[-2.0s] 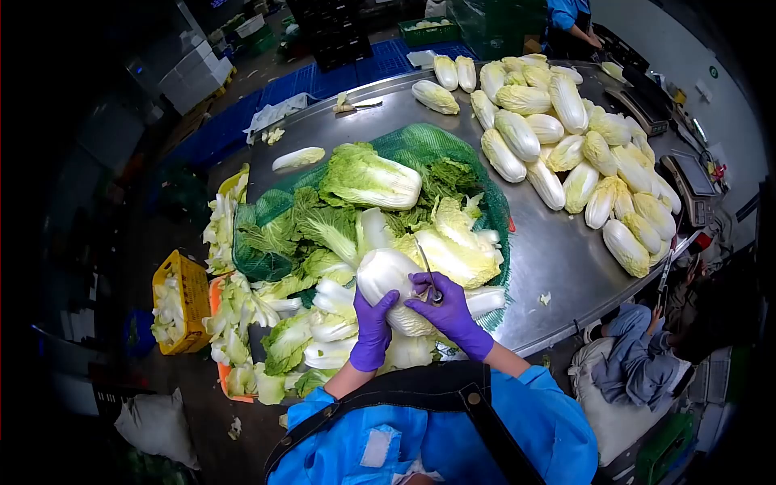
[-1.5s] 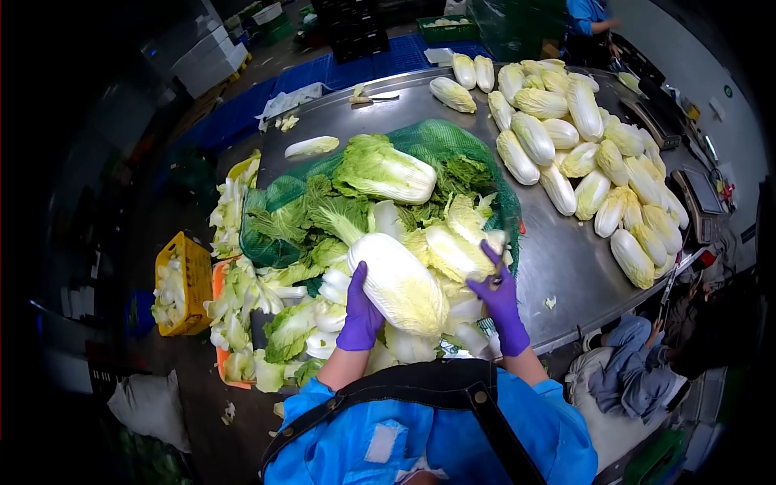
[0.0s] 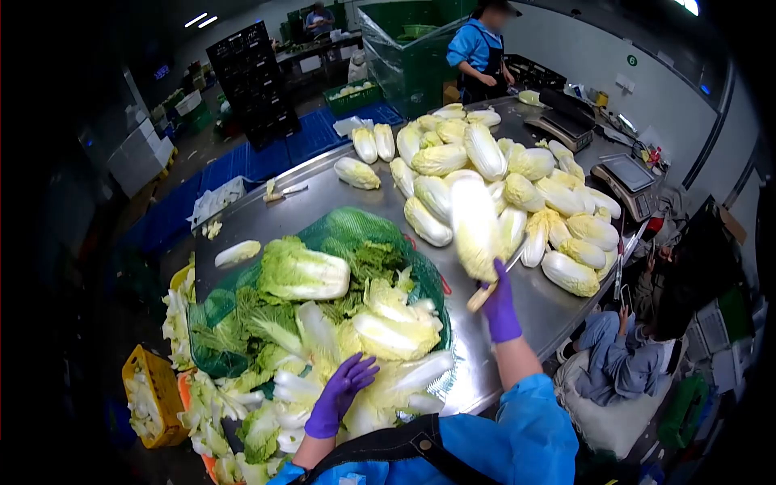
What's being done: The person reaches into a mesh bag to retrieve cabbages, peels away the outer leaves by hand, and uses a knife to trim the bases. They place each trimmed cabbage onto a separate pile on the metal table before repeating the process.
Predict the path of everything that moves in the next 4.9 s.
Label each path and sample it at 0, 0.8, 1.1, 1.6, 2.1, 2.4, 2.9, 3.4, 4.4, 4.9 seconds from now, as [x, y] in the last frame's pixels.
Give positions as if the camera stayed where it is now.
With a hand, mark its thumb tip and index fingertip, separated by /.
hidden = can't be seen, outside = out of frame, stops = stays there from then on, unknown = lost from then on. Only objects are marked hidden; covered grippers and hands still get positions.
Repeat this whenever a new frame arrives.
curved knife with wooden handle: [495, 284] [424, 274] [415, 273] [401, 273] [388, 272] [394, 267] [408, 356] [393, 361] [372, 368] [365, 369]
large napa cabbage: [303, 272] [303, 272] [303, 272] [303, 274] [350, 264] [366, 304] [343, 400] [351, 395] [349, 395] [339, 379]
left hand: [348, 381]/[361, 355] [391, 412]/[380, 373] [289, 423]/[279, 402] [305, 312]/[303, 305] [341, 291]/[322, 270] [375, 344]/[345, 314] [330, 417]/[306, 396] [356, 402]/[326, 362] [354, 403]/[329, 372] [355, 399]/[304, 367]
right hand: [495, 257]/[487, 253] [401, 261]/[393, 257] [352, 293]/[350, 273] [332, 281]/[336, 262] [374, 290]/[386, 267] [372, 291]/[375, 273] [409, 325]/[402, 329] [396, 388]/[393, 378] [381, 379]/[386, 375] [369, 376]/[358, 360]

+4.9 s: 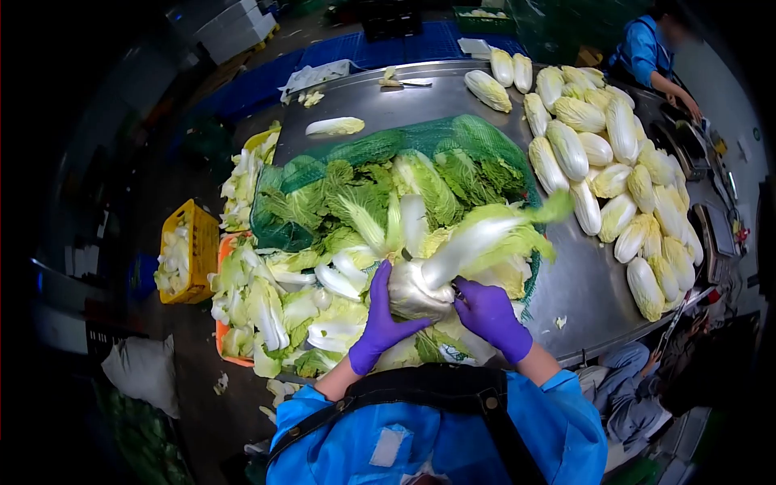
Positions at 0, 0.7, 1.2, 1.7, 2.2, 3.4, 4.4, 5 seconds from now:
curved knife with wooden handle: [456, 292] [464, 258] [426, 278] [420, 284] [408, 291] [391, 294] [406, 300] [413, 308]
large napa cabbage: [418, 292] [378, 311] [398, 310] [396, 320] [345, 332] [372, 327] [357, 295] [321, 304]
left hand: [429, 321]/[390, 267] [363, 304]/[359, 278] [391, 300]/[388, 274] [408, 350]/[396, 289] [327, 349]/[307, 309] [368, 348]/[360, 316] [351, 310]/[337, 280] [290, 280]/[308, 245]
right hand: [457, 302]/[453, 280] [467, 281]/[471, 282] [408, 315]/[421, 302] [404, 327]/[412, 304] [406, 311]/[408, 291] [393, 341]/[384, 305] [381, 323]/[388, 275] [392, 354]/[378, 313]

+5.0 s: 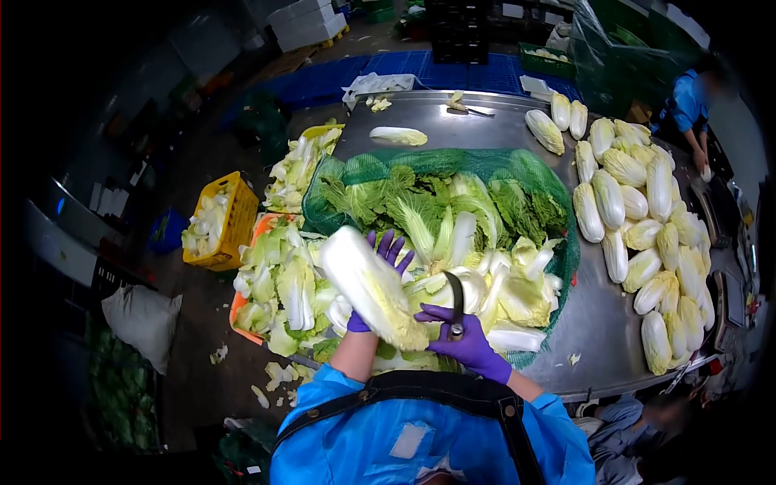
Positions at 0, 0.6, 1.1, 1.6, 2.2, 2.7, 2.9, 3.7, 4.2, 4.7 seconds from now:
curved knife with wooden handle: [457, 309] [438, 338] [457, 306] [517, 262] [525, 239] [469, 287] [468, 291] [466, 281] [447, 283] [471, 272]
large napa cabbage: [372, 289] [399, 289] [401, 290] [419, 310] [410, 319] [420, 310] [427, 310] [417, 309] [430, 303] [404, 323]
left hand: [348, 260]/[370, 232] [357, 270]/[393, 251] [368, 274]/[399, 256] [386, 277]/[411, 272] [411, 314]/[427, 287] [420, 313]/[427, 278] [434, 325]/[436, 284] [412, 313]/[419, 276] [438, 322]/[433, 280] [389, 315]/[412, 280]
right hand: [428, 348]/[424, 308] [424, 348]/[421, 318] [432, 327]/[432, 315] [493, 271]/[498, 267] [526, 243]/[525, 235] [451, 302]/[454, 268] [449, 307]/[450, 275] [455, 301]/[453, 278] [446, 303]/[449, 279] [483, 293]/[476, 274]

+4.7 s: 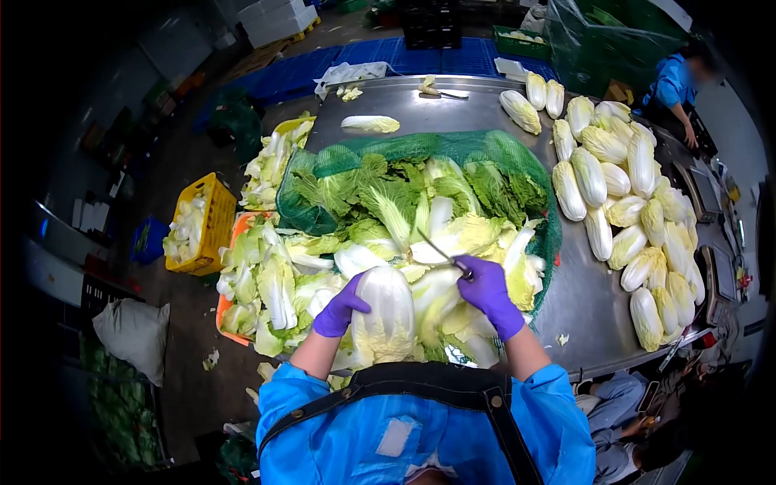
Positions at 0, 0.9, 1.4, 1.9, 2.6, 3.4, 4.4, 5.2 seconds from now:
curved knife with wooden handle: [449, 258] [446, 253] [458, 280] [445, 286] [447, 281] [443, 273] [436, 276] [468, 261]
large napa cabbage: [383, 315] [396, 309] [397, 284] [396, 282] [396, 286] [399, 308] [416, 296] [375, 283]
left hand: [367, 309]/[388, 271] [375, 299]/[402, 265] [354, 259]/[393, 244] [359, 259]/[392, 246] [390, 264]/[377, 251] [390, 299]/[398, 269] [429, 320]/[418, 263] [343, 272]/[369, 234]
right hand: [463, 279]/[454, 261] [436, 270]/[441, 266] [430, 305]/[427, 281] [423, 310]/[428, 278] [429, 312]/[435, 279] [437, 304]/[432, 286] [425, 309]/[432, 257] [481, 287]/[476, 256]

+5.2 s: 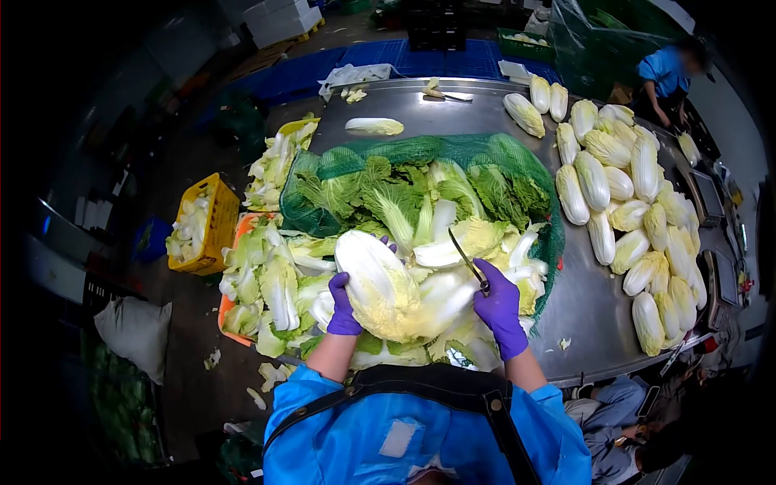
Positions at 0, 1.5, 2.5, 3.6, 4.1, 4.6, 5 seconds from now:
curved knife with wooden handle: [470, 264] [483, 285] [534, 206] [563, 235] [542, 226] [521, 226] [516, 260]
small green napa cabbage: [492, 193] [492, 193] [492, 193] [517, 207] [513, 193] [472, 262] [457, 279]
left hand: [346, 275]/[373, 237] [341, 210]/[340, 197] [493, 165]/[485, 164] [507, 208]/[518, 200] [491, 170]/[501, 145] [361, 297]/[352, 283] [444, 313]/[430, 268]
right hand: [484, 291]/[479, 260] [471, 302]/[471, 288] [512, 219]/[520, 214] [537, 237]/[546, 227] [530, 219]/[535, 217] [497, 248]/[505, 227] [482, 280]/[498, 254]

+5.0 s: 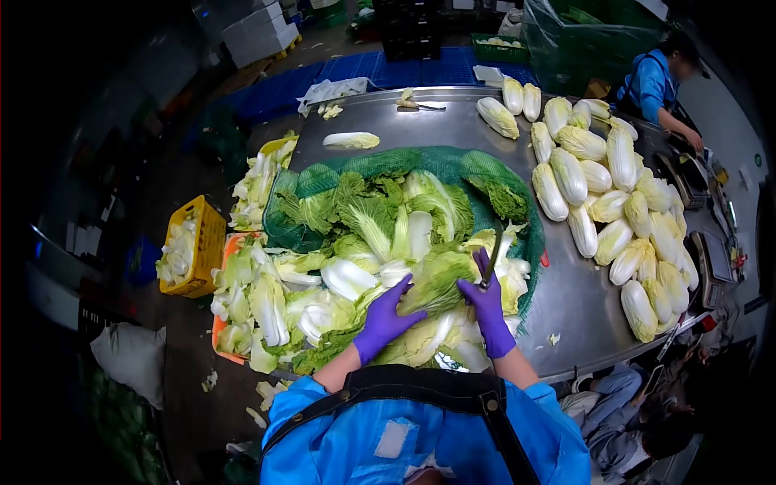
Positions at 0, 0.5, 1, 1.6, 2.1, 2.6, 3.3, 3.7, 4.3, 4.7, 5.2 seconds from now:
curved knife with wooden handle: [492, 261] [463, 264] [438, 267] [409, 312] [412, 314] [420, 312] [440, 281] [455, 301] [433, 303] [439, 289] [431, 284]
small green napa cabbage: [435, 284] [387, 311] [403, 314] [384, 326] [386, 324] [392, 324] [404, 313] [401, 305] [407, 315] stops
left hand: [425, 318]/[409, 276] [371, 339]/[352, 285] [412, 336]/[395, 286] [387, 348]/[368, 309] [387, 349]/[369, 311] [389, 349]/[372, 311] [399, 316]/[371, 282] [386, 282]/[392, 274] [386, 301]/[390, 292] [402, 307]/[390, 281] [418, 338]/[395, 279]
right hand: [459, 283]/[474, 256] [390, 338]/[387, 302] [428, 286]/[427, 276] [422, 331]/[425, 322] [423, 330]/[429, 328] [422, 321]/[425, 318] [421, 309]/[427, 298] [430, 322]/[435, 301] [418, 308]/[419, 290] [422, 306]/[423, 292] [418, 312]/[420, 288]

